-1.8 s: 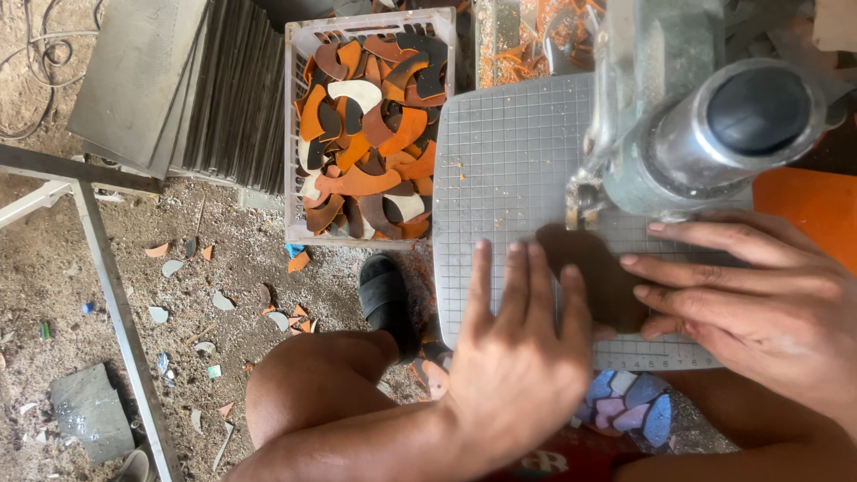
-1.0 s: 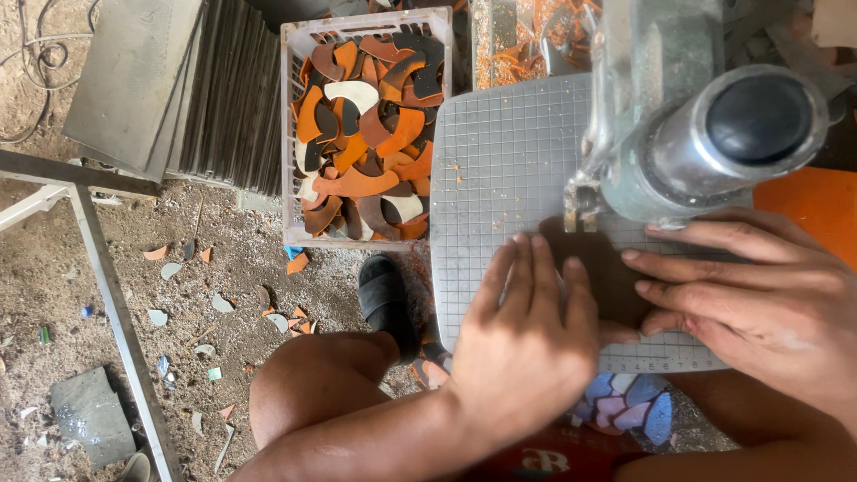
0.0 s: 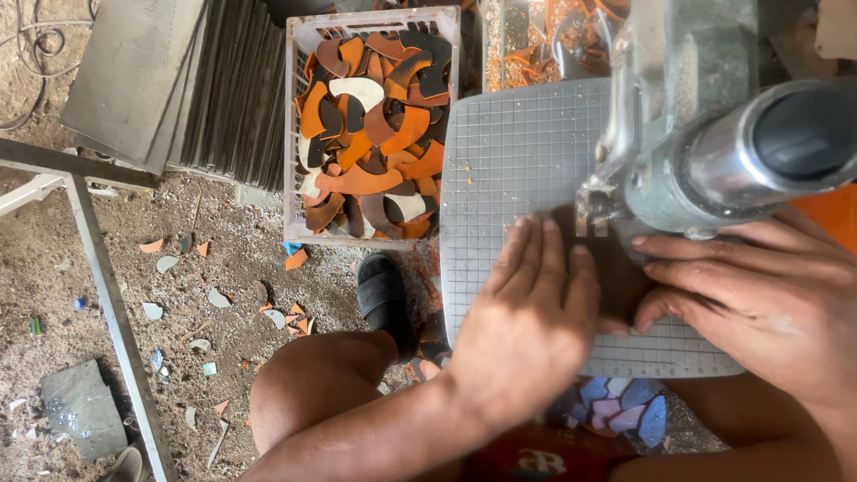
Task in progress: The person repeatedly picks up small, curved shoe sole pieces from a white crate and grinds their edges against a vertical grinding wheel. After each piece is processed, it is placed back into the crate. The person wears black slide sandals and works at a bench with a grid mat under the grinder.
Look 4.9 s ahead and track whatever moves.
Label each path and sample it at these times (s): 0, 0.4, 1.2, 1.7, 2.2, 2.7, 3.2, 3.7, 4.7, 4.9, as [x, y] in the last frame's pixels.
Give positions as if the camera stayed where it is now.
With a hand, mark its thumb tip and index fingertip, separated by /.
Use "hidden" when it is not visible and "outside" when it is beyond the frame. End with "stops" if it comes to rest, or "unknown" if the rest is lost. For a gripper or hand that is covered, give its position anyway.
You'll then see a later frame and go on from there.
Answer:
dark brown curved sole piece: [607, 262] [598, 255] [579, 240] [570, 236] [565, 217] [563, 203] [568, 198] [571, 187] [586, 123] [544, 107]
left hand: [628, 322]/[570, 255] [608, 316]/[552, 235] [562, 293]/[551, 197] [553, 258]/[552, 184] [543, 221]/[566, 163] [558, 280]/[533, 234] [557, 249]/[541, 219] [548, 241]/[545, 206] [552, 156]/[553, 149] [504, 156]/[500, 144]
right hand: [657, 303]/[654, 268] [635, 303]/[640, 272] [575, 295]/[619, 264] [569, 278]/[625, 271] [561, 260]/[619, 259] [613, 268]/[636, 242] [622, 264]/[638, 241] [621, 259]/[642, 223] [623, 234]/[640, 208] [694, 223]/[701, 203]

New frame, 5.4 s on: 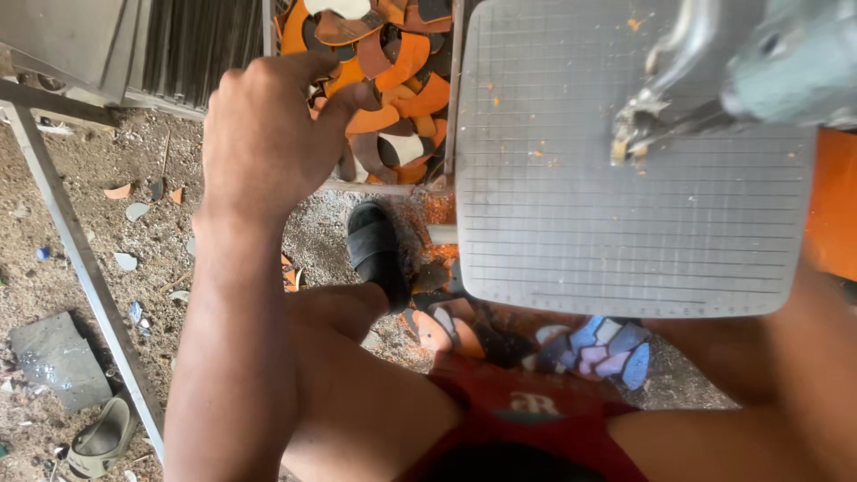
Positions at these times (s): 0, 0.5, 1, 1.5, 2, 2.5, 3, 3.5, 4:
orange curved sole piece: hidden hidden hidden [613, 402] [645, 266] [633, 240] [645, 227] [644, 225] [644, 220]
left hand: [358, 92]/[330, 60] [366, 156]/[337, 123] [384, 191]/[359, 153] [463, 186]/[432, 160] [599, 291]/[585, 254] [649, 306]/[594, 224] [673, 276]/[606, 211] [659, 271]/[604, 207] [647, 268]/[602, 187]
right hand: [585, 246]/[591, 232] [526, 301]/[536, 286] [529, 340]/[534, 321] [654, 443]/[626, 371] [678, 331]/[677, 263] [701, 286]/[670, 255] [695, 270]/[678, 229] [698, 258]/[680, 234] [690, 250]/[685, 228]

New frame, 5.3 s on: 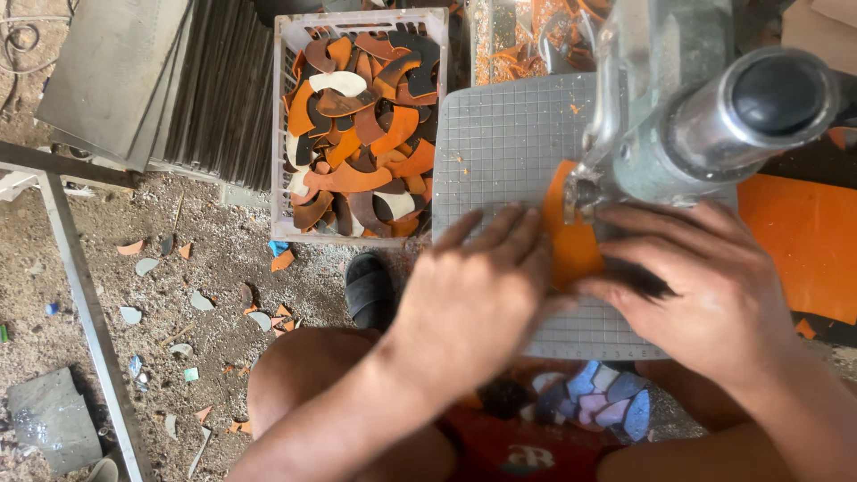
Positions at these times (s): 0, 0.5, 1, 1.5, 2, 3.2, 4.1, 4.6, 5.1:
orange curved sole piece: [568, 230] [563, 220] [560, 207] [559, 194] [565, 182] [582, 120] [346, 142] stops
orange curved sole piece: hidden hidden hidden hidden hidden hidden hidden [503, 363] [568, 355]
left hand: [555, 300]/[537, 239] [576, 280]/[538, 238] [556, 262]/[531, 219] [544, 239]/[540, 198] [536, 223]/[549, 191] [550, 177]/[550, 140] [311, 179]/[311, 152] [366, 206]/[350, 185] [444, 218]/[431, 201]
right hand: [591, 288]/[611, 251] [595, 280]/[621, 202] [586, 267]/[629, 191] [587, 259]/[625, 182] [591, 257]/[627, 216] [592, 237]/[613, 200] [534, 334]/[544, 315] [510, 363]/[507, 346] [621, 388]/[600, 335]

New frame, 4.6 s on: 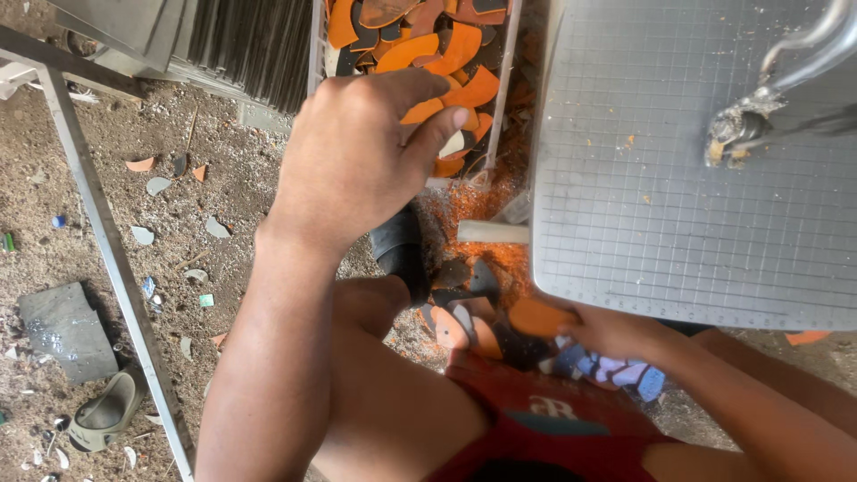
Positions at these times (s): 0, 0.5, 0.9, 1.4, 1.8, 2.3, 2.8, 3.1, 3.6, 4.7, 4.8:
orange curved sole piece: [540, 317] [651, 306] [710, 233] [705, 213] [706, 207] [706, 209] [694, 202] [691, 193] [683, 180] [678, 147] [679, 143]
left hand: [460, 115]/[440, 89] [563, 131]/[544, 111] [656, 274]/[663, 237] [681, 248]/[653, 207] [676, 237]/[655, 201] [675, 234]/[645, 207] [660, 222]/[636, 190] [656, 210]/[635, 168] [650, 197]/[632, 149] [652, 159]/[631, 116] [652, 156]/[632, 111]
right hand: [549, 318]/[543, 301] [714, 341]/[691, 285] [721, 285]/[738, 229] [748, 281]/[743, 245] [743, 276]/[745, 241] [735, 272]/[746, 234] [712, 260]/[726, 233] [707, 248]/[724, 223] [696, 236]/[716, 215] [690, 203]/[710, 186] [685, 201]/[706, 184]

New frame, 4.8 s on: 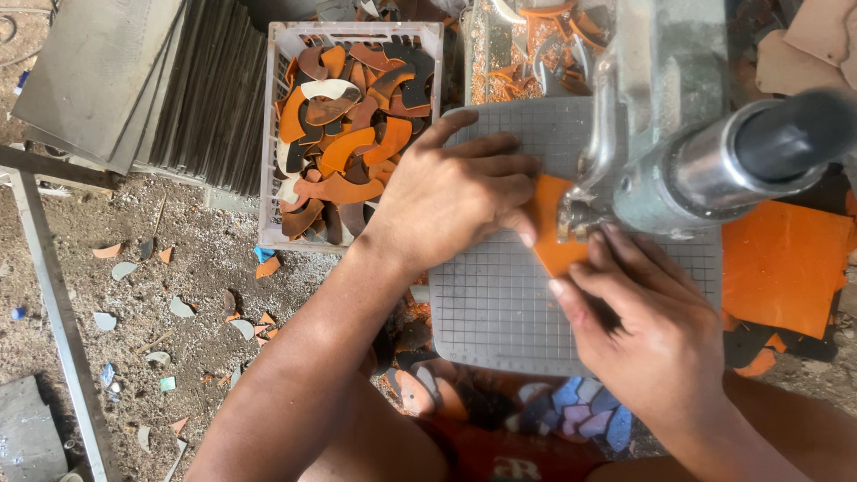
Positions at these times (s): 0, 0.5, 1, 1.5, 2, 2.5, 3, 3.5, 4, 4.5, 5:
orange curved sole piece: [553, 228] [548, 214] [552, 215] [554, 200] [558, 189] [561, 182] [561, 174] [535, 128] [397, 169] stops
left hand: [535, 237]/[518, 200] [527, 220]/[517, 179] [583, 293]/[540, 256] [563, 271]/[538, 245] [552, 257]/[538, 236] [547, 249]/[537, 229] [546, 235]/[548, 201] [495, 179]/[501, 164] [331, 189]/[318, 185] [325, 216]/[311, 196] [370, 229]/[356, 208]
right hand: [561, 277]/[576, 262] [569, 277]/[581, 249] [598, 263]/[604, 213] [592, 253]/[611, 213] [591, 255]/[610, 222] [593, 255]/[604, 231] [592, 254]/[600, 228] [621, 237]/[640, 209] [562, 303]/[577, 287] [492, 331]/[496, 320] [532, 371]/[537, 353]

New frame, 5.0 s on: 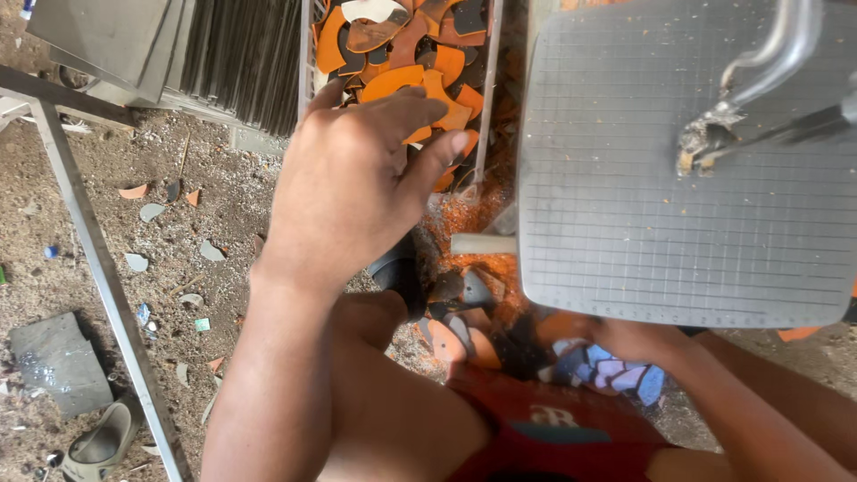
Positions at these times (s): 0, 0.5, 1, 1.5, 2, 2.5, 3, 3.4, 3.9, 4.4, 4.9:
orange curved sole piece: [562, 327] [674, 303] [639, 222] [665, 223] [671, 217] [668, 212] [670, 202] [672, 197] [663, 186] [660, 171] [662, 161]
left hand: [457, 141]/[440, 117] [624, 254]/[633, 223] [667, 281]/[632, 215] [665, 261]/[643, 218] [686, 246]/[648, 216] [665, 234]/[645, 217] [678, 224]/[637, 208] [679, 223]/[637, 198] [664, 217]/[626, 176] [658, 198]/[628, 156] [642, 190]/[624, 146]
right hand: [576, 322]/[579, 305] [730, 305]/[725, 303] [699, 346]/[684, 282] [732, 283]/[709, 268] [736, 271]/[715, 266] [732, 265]/[709, 257] [728, 254]/[702, 236] [724, 238]/[711, 223] [687, 258]/[736, 184] [669, 248]/[726, 191] [667, 233]/[722, 174]

